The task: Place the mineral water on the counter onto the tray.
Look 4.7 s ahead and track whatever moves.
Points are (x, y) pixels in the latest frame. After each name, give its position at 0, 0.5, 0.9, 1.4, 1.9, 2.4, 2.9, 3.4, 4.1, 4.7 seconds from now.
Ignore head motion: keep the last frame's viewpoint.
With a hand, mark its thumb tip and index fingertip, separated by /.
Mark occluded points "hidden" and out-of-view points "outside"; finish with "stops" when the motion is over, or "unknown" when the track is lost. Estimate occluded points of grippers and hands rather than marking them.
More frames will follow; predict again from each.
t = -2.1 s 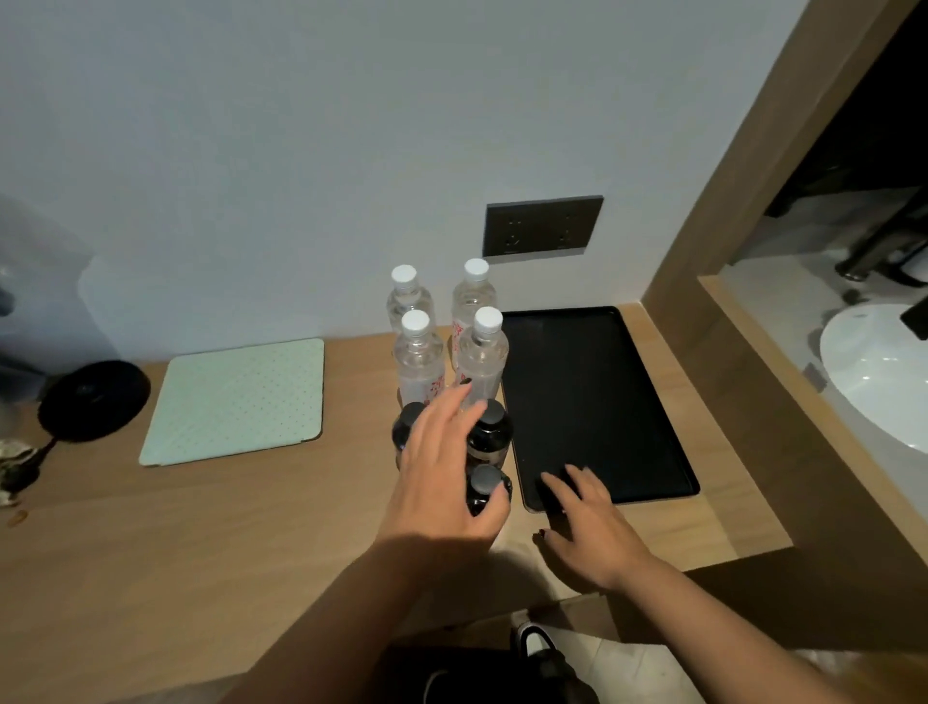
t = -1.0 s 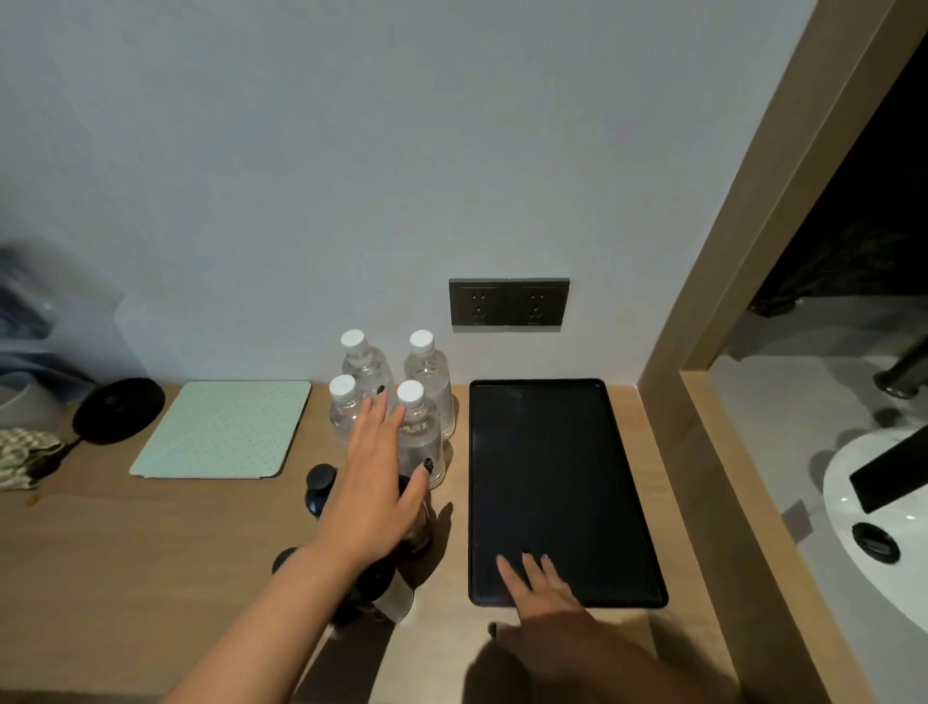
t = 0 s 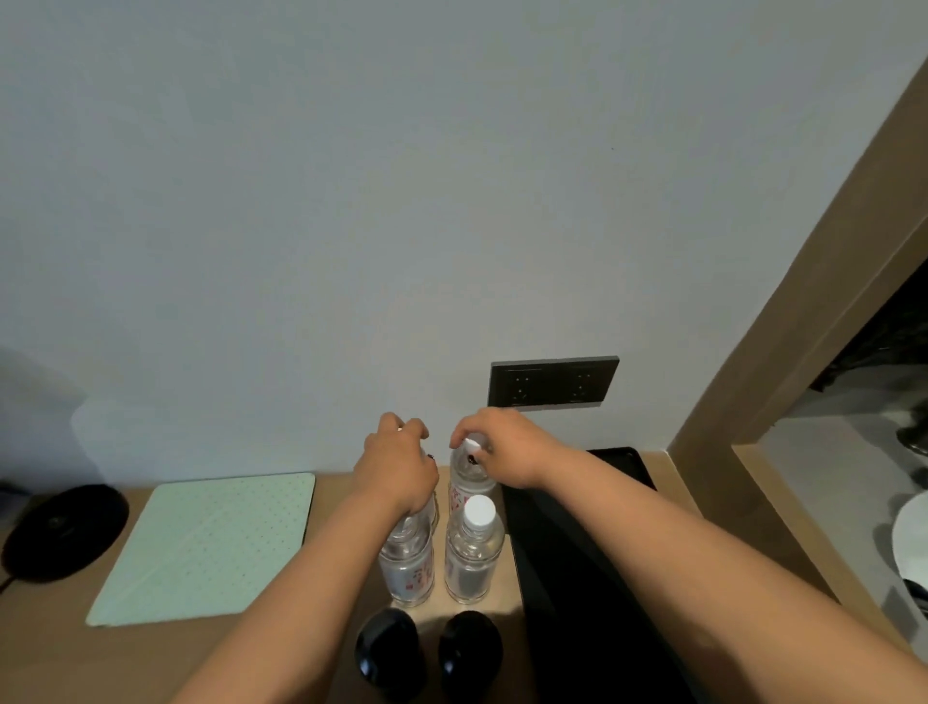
clear water bottle with white cap: (470, 473) (492, 465) (565, 433) (566, 443) (567, 445) (571, 447) hidden hidden (596, 434) (581, 434)
clear water bottle with white cap: (421, 481) (421, 481) (421, 481) (421, 481) (430, 478) (459, 433) (564, 356) (612, 393) (644, 419) (626, 429)
left hand: (425, 447)/(424, 426) (417, 437)/(421, 427) (418, 442)/(420, 427) (424, 442)/(423, 424) (420, 445)/(393, 426) (440, 391)/(424, 383) (571, 254)/(512, 280) (595, 369)/(584, 351) (633, 424)/(631, 380) (582, 427)/(587, 390)
right hand: (480, 448)/(452, 443) (493, 430)/(500, 411) (564, 400)/(551, 371) (579, 412)/(555, 388) (578, 411)/(555, 403) (571, 410)/(552, 380) (523, 432)/(565, 361) (583, 469)/(586, 408) (651, 399)/(651, 358) (618, 426)/(628, 389)

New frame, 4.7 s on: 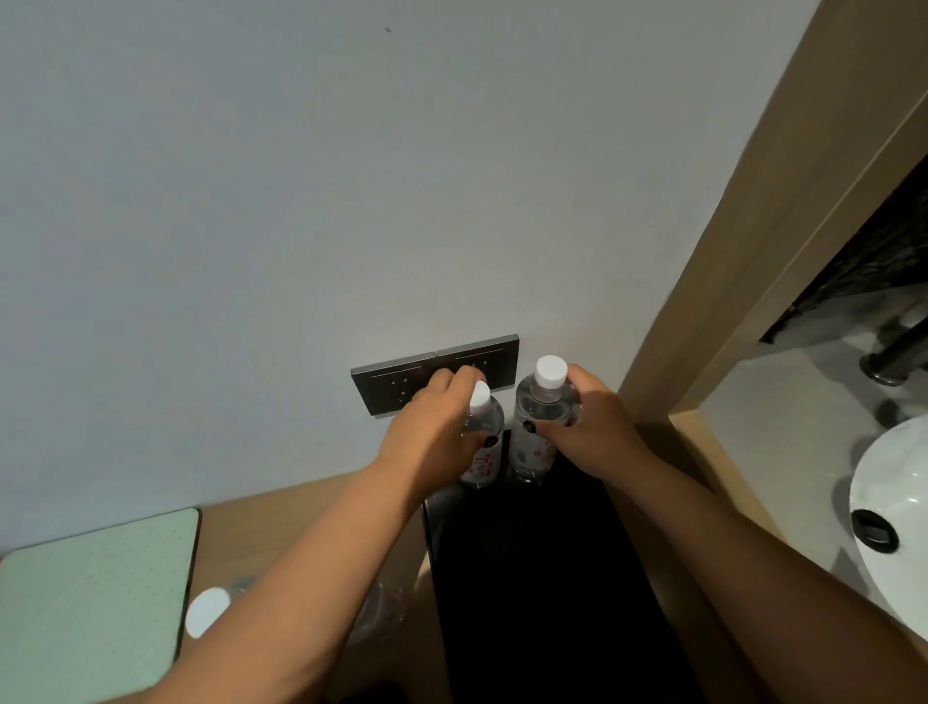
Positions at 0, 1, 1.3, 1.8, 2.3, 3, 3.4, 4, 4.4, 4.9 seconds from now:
clear water bottle with white cap: (220, 607) (220, 607) (220, 607) (220, 607) (220, 697) outside outside (526, 570) (521, 529) (498, 511)
clear water bottle with white cap: (377, 613) (377, 613) (377, 613) (377, 613) (377, 613) (377, 613) (377, 613) (377, 613) (395, 616) (392, 602)
left hand: (481, 432)/(485, 384) (479, 430)/(476, 363) (479, 434)/(472, 355) (309, 544)/(302, 483) (249, 633)/(242, 627) outside outside/(99, 696) (423, 552)/(424, 517) (420, 512)/(423, 522) (411, 480)/(414, 501)
right hand: (528, 421)/(540, 370) (525, 433)/(545, 379) (526, 435)/(552, 362) (493, 512)/(527, 437) (305, 668)/(303, 589) outside/(155, 630) outside/(221, 670) (502, 592)/(537, 510) (505, 560)/(528, 489) (480, 542)/(508, 477)

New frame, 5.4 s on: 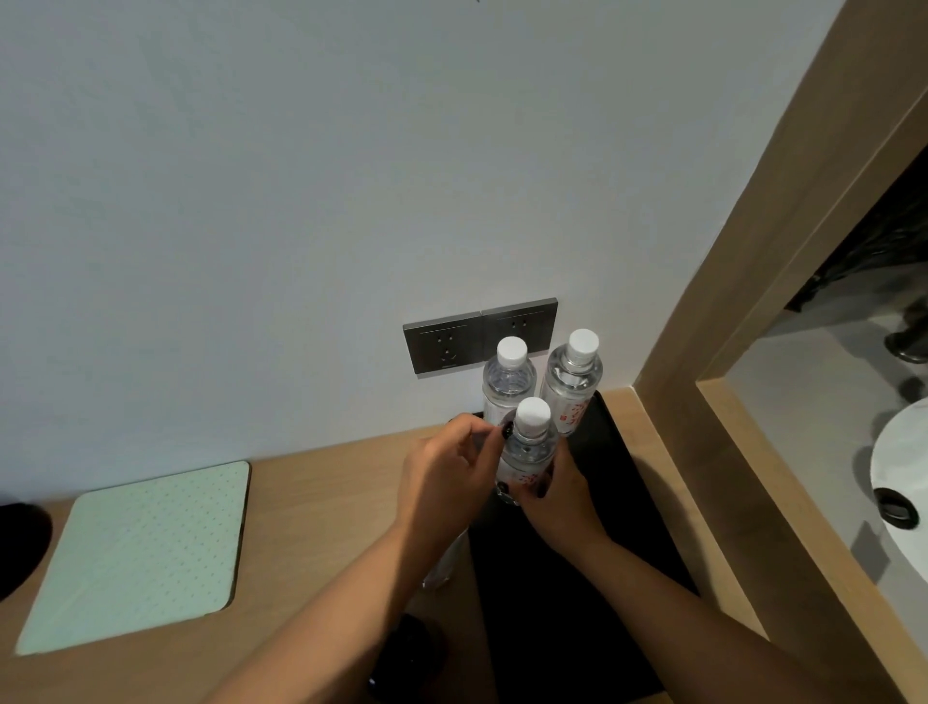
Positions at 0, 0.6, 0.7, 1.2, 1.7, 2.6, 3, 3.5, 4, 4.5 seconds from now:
clear water bottle with white cap: (526, 450) (527, 453) (527, 457) (571, 497) (571, 497) (549, 447) (545, 446) (535, 444) (530, 445) (523, 449)
clear water bottle with white cap: (442, 552) (428, 548) (419, 545) (503, 516) (590, 513) (586, 433) (585, 431) (587, 429) (585, 432) (591, 437)
left hand: (501, 429)/(497, 441) (459, 439)/(462, 453) (432, 427)/(434, 440) (467, 337)/(472, 356) (547, 349)/(566, 366) (548, 436)/(548, 396) (551, 434)/(548, 390) (545, 430)/(538, 387) (543, 432)/(534, 361) (544, 431)/(520, 363)
right hand: (500, 485)/(533, 422) (504, 487)/(532, 431) (514, 505)/(547, 437) (481, 561)/(528, 459) (581, 576)/(602, 492) (567, 479)/(585, 428) (566, 474)/(586, 422) (565, 477)/(583, 423) (561, 498)/(603, 432) (548, 562)/(564, 508)

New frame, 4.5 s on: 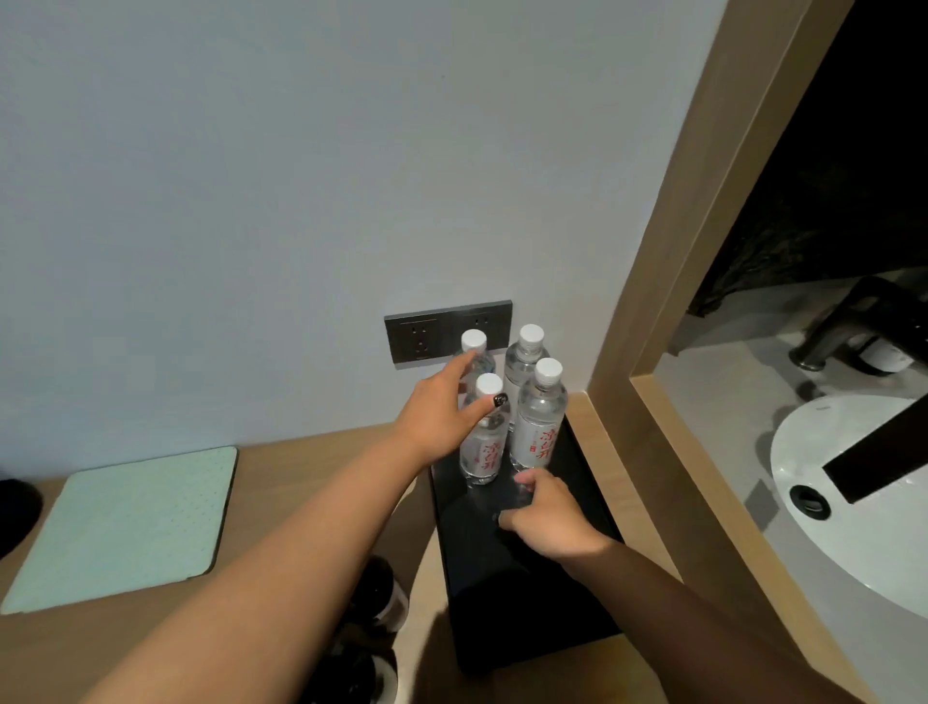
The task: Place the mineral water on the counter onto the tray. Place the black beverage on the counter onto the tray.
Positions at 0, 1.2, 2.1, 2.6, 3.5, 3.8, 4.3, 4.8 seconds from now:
black beverage bottle: (378, 595) (385, 560) (503, 506) (511, 498) (495, 485) stops
black beverage bottle: (288, 604) (288, 604) (288, 604) (288, 604) (292, 609) (295, 604) (298, 596) (322, 574)
left hand: (494, 399)/(477, 347) (283, 582)/(292, 533) (439, 549)/(440, 489) (390, 552)/(399, 505) (291, 622)/(306, 564) (300, 616)/(304, 561) (306, 609)/(306, 547) (323, 575)/(326, 515)
right hand: (498, 518)/(515, 479) (371, 535)/(370, 514) (507, 463)/(507, 451) (500, 475)/(506, 460) (489, 470)/(494, 450) (491, 472)/(495, 454) (488, 477)/(494, 455) (484, 473)/(497, 425)

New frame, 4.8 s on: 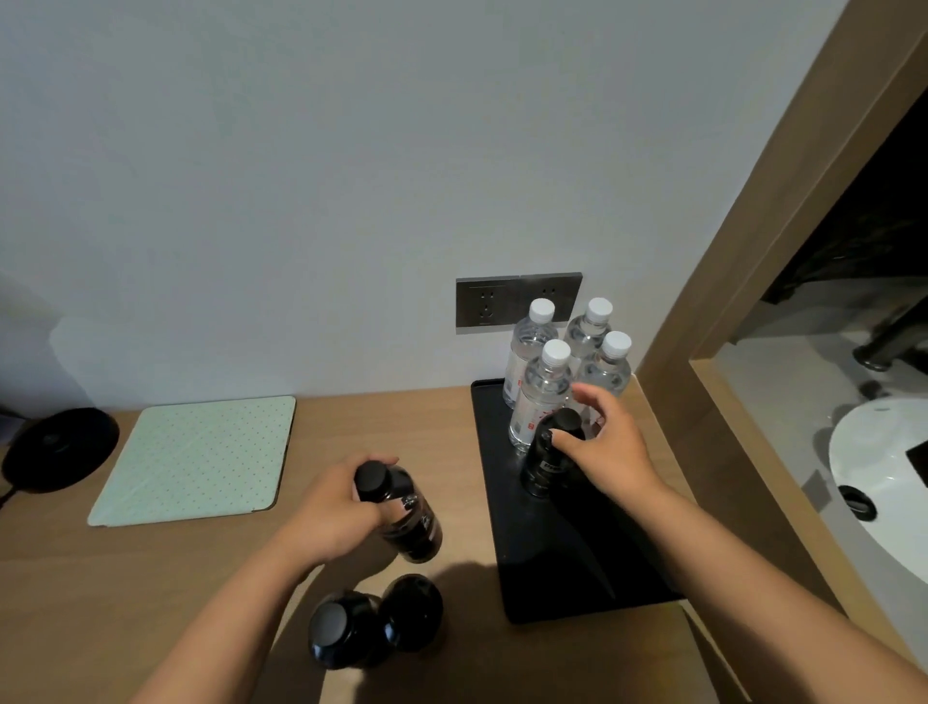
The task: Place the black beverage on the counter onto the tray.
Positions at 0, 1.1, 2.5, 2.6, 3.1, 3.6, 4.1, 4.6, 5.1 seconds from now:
black beverage bottle: (551, 451) (585, 447) (549, 443) stops
black beverage bottle: (399, 509) (634, 475) (610, 443) stops
black beverage bottle: (348, 630) (348, 630) (348, 630) (348, 630) (348, 630) (348, 630) (324, 662) (240, 650) (488, 653)
left hand: (402, 510)/(403, 457) (597, 416)/(596, 383) (571, 464)/(568, 391) (567, 468)/(553, 397) (526, 505)/(494, 447) (392, 565)/(381, 499) (335, 623)/(330, 599) (238, 551)/(242, 533) (482, 596)/(490, 541)
right hand: (551, 434)/(565, 390) (604, 509)/(626, 479) (597, 479)/(626, 428) (599, 492)/(641, 435) (602, 541)/(615, 470) (499, 604)/(499, 569) outside/(448, 676) (348, 703)/(361, 625) (472, 671)/(540, 533)

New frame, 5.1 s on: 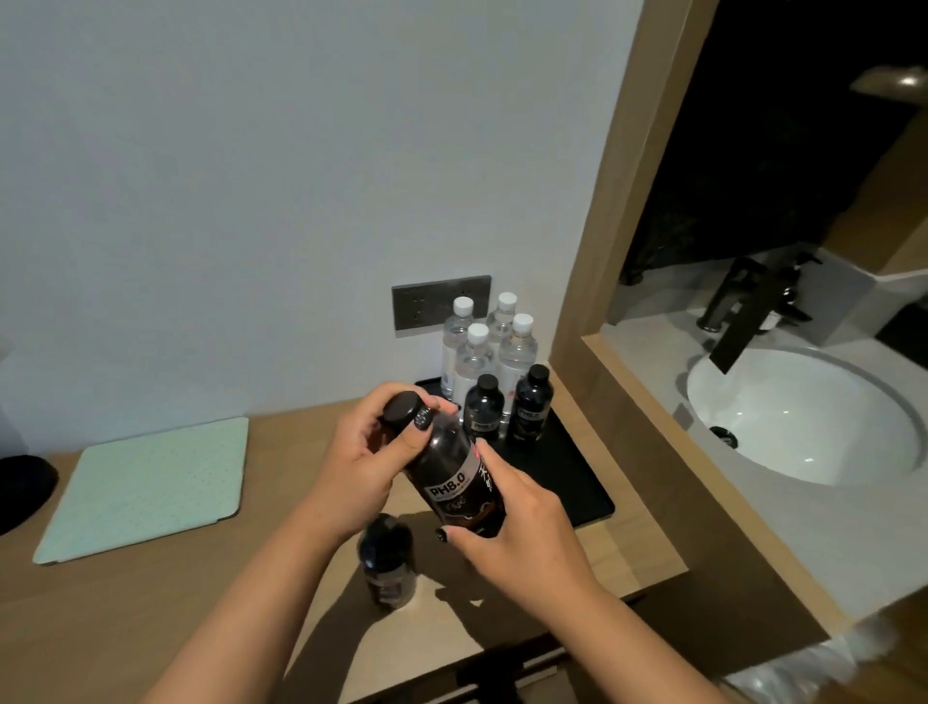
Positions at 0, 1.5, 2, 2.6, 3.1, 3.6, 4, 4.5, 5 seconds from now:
black beverage bottle: (447, 467) (503, 443) (503, 440) stops
black beverage bottle: (387, 560) (393, 550) (383, 534) (420, 431) (491, 393) (581, 434) (568, 450) (546, 447) (548, 444)
left hand: (438, 415)/(440, 406) (410, 504)/(392, 494) (392, 492)/(392, 491) (407, 359)/(404, 378) (485, 358)/(475, 343) (520, 395)/(515, 372) (510, 419)/(502, 395) (512, 436)/(507, 397) (508, 438)/(501, 397)
right hand: (440, 526)/(476, 426) (481, 482)/(510, 453) (509, 507)/(540, 478) (441, 480)/(462, 418) (492, 450)/(500, 410) (559, 476)/(572, 448) (548, 479)/(561, 446) (529, 465)/(544, 431) (533, 461)/(546, 431)

